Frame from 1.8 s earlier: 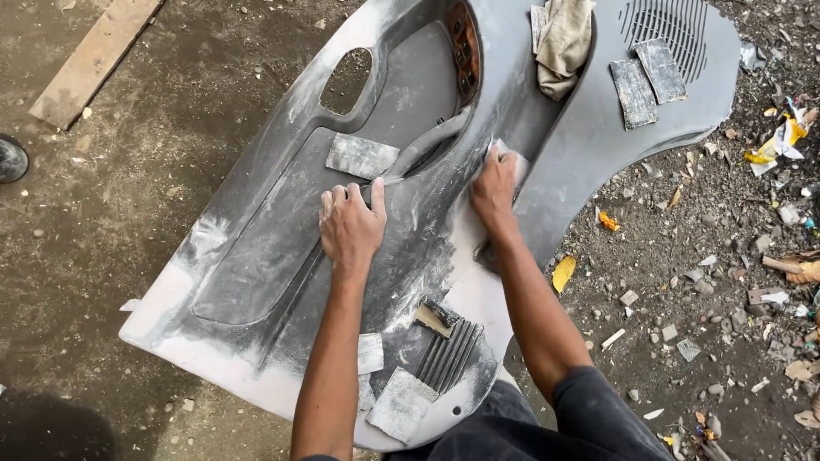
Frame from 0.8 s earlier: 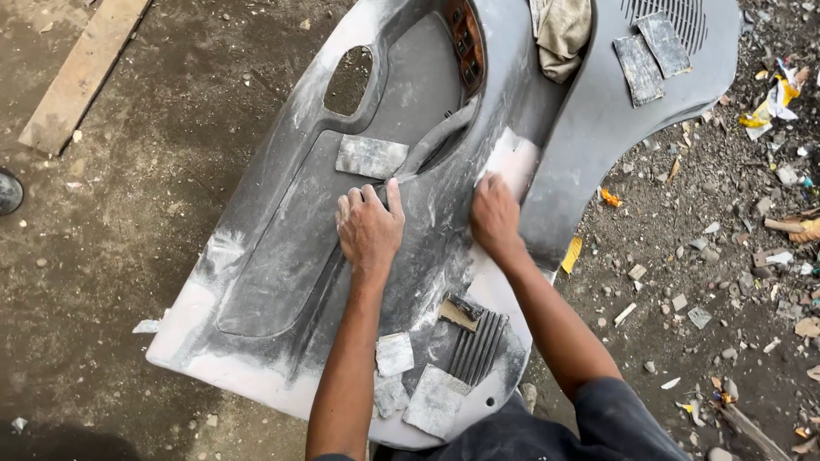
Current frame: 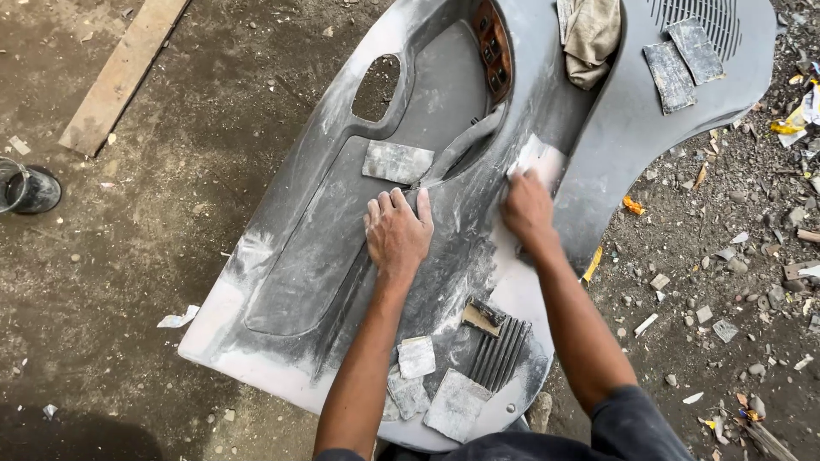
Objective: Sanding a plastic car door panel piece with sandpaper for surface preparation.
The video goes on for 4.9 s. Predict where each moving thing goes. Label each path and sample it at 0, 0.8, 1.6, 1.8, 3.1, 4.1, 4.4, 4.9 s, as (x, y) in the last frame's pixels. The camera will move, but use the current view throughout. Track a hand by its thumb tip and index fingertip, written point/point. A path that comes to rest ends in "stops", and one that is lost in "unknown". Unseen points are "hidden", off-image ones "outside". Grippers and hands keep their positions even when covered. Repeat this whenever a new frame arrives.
small worn gray sandpaper piece: (512, 175) (520, 146) (510, 149) (548, 142) (539, 141) (547, 138) (544, 133) (532, 161)
left hand: (424, 191)/(399, 200) (428, 199)/(401, 197) (429, 199)/(400, 196) (428, 197)/(400, 196) (440, 196)/(414, 204) (441, 192)/(415, 198) (446, 194)/(416, 198) (448, 195)/(415, 196)
right hand: (516, 188)/(517, 189) (509, 156)/(524, 145) (503, 170)/(518, 145) (545, 142)/(545, 165) (542, 150)/(542, 161) (546, 143)/(545, 154) (547, 122)/(554, 121) (544, 155)/(542, 169)

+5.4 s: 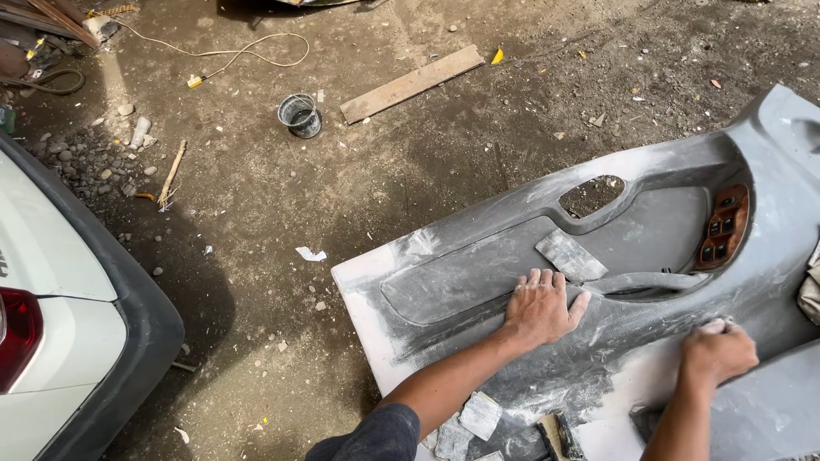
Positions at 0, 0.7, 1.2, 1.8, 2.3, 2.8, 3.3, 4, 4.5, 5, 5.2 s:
small worn gray sandpaper piece: (720, 323) (721, 323) (660, 346) (665, 346) (695, 327) (693, 340) (692, 335) (702, 336) (639, 362) (693, 337) (708, 330)
left hand: (587, 299)/(554, 284) (589, 297)/(555, 286) (587, 297)/(554, 288) (583, 297)/(551, 287) (579, 292)/(548, 281) (569, 290)/(538, 278) (576, 293)/(546, 282) (585, 297)/(553, 284) stops
right hand: (716, 323)/(697, 336) (719, 325)/(707, 333) (669, 350)/(673, 350) (666, 351)/(674, 360) (695, 325)/(687, 339) (704, 338)/(704, 332) (692, 333)/(692, 329) (706, 340)/(705, 337) (656, 357)/(658, 360) (691, 346)/(687, 343) (710, 337)/(705, 333)

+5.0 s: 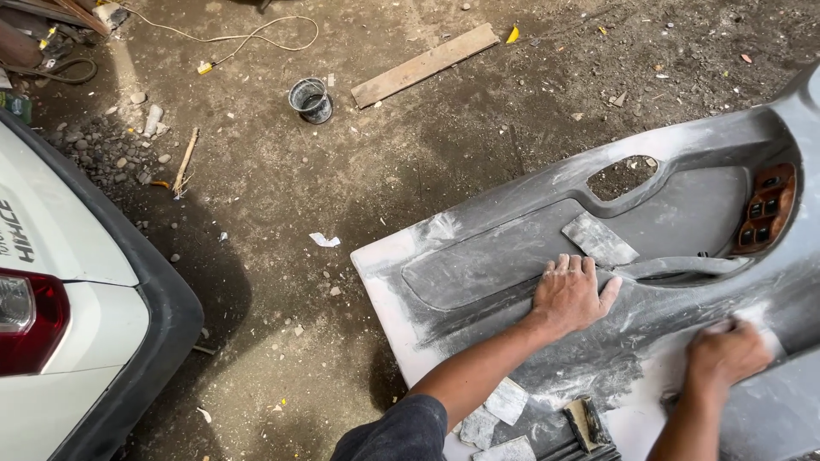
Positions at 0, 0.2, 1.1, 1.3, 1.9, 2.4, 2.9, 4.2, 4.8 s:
small worn gray sandpaper piece: (725, 324) (741, 317) (783, 346) (735, 326) hidden hidden hidden (751, 310) (676, 343)
right hand: (724, 334)/(718, 330) (743, 324)/(738, 320) (788, 339)/(791, 331) (737, 339)/(730, 329) (654, 359)/(678, 338) (643, 357)/(659, 335) (688, 346)/(707, 324) (749, 311)/(740, 314) (689, 346)/(704, 327)

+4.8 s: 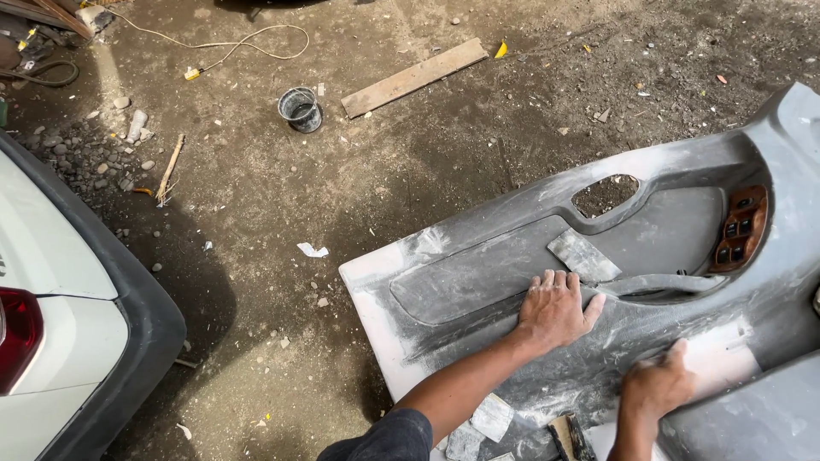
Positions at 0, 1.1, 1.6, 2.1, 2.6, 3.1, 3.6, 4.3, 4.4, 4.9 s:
small worn gray sandpaper piece: (656, 360) (671, 349) (696, 338) (722, 327) (654, 355) (682, 345) (666, 346) (674, 350) (723, 328) (722, 331)
right hand: (668, 363)/(682, 344) (691, 342)/(681, 345) (701, 336)/(709, 328) (732, 325)/(713, 331) (675, 342)/(697, 336) (683, 352)/(719, 328) (687, 336)/(707, 319) (692, 344)/(709, 329) (720, 335)/(740, 320) (707, 341)/(746, 326)

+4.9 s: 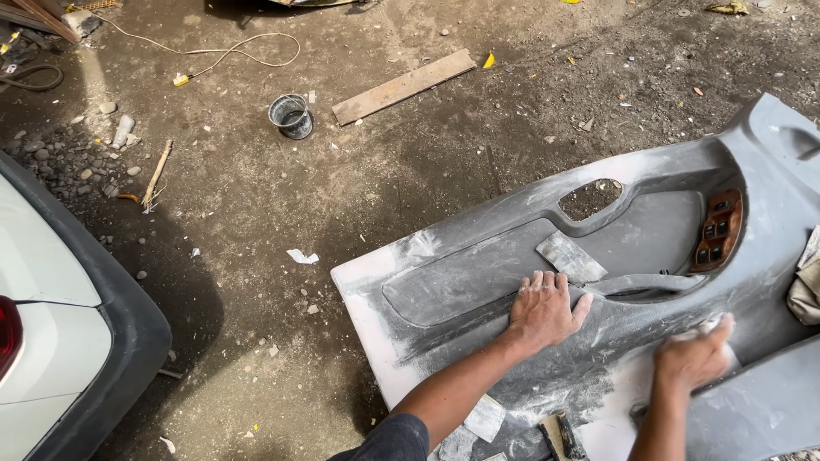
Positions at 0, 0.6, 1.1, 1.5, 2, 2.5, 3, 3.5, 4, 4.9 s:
small worn gray sandpaper piece: (702, 329) (693, 328) (693, 330) (673, 339) (640, 353) (690, 361) (659, 341) (636, 354) (687, 342) (665, 344)
left hand: (589, 299)/(557, 285) (585, 296)/(553, 282) (585, 296)/(553, 283) (587, 295)/(553, 282) (591, 294)/(558, 280) (573, 307)/(542, 294) (573, 305)/(540, 293) (574, 306)/(543, 294) (569, 304)/(537, 290) (560, 303)/(532, 277)
right hand: (689, 340)/(725, 324) (683, 338)/(714, 322) (695, 338)/(704, 336) (677, 339)/(673, 338) (650, 347)/(668, 334) (689, 370)/(703, 352) (679, 344)/(669, 339) (654, 355)/(663, 342) (689, 361)/(684, 353) (665, 354)/(661, 359)

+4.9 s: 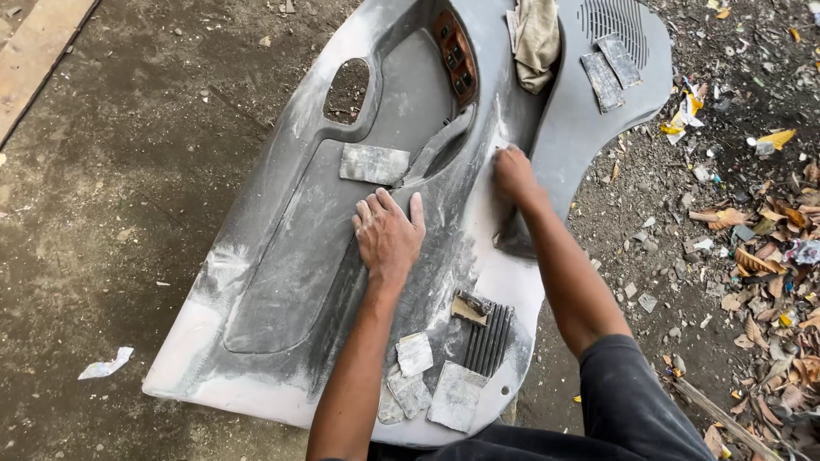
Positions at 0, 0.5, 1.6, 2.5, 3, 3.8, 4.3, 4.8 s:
small worn gray sandpaper piece: (498, 152) (501, 211) hidden (496, 198) (490, 231) (479, 230) (488, 214) (496, 185)
left hand: (417, 196)/(379, 191) (504, 205)/(483, 181) (514, 183)/(516, 157) (500, 229)/(506, 203) (489, 254)/(497, 226) (470, 260)/(488, 235) (467, 243)/(496, 217) (479, 215)/(501, 191)
right hand: (504, 160)/(503, 165) (517, 211)/(502, 212) (542, 130)/(548, 107) (542, 142)/(538, 129) unknown

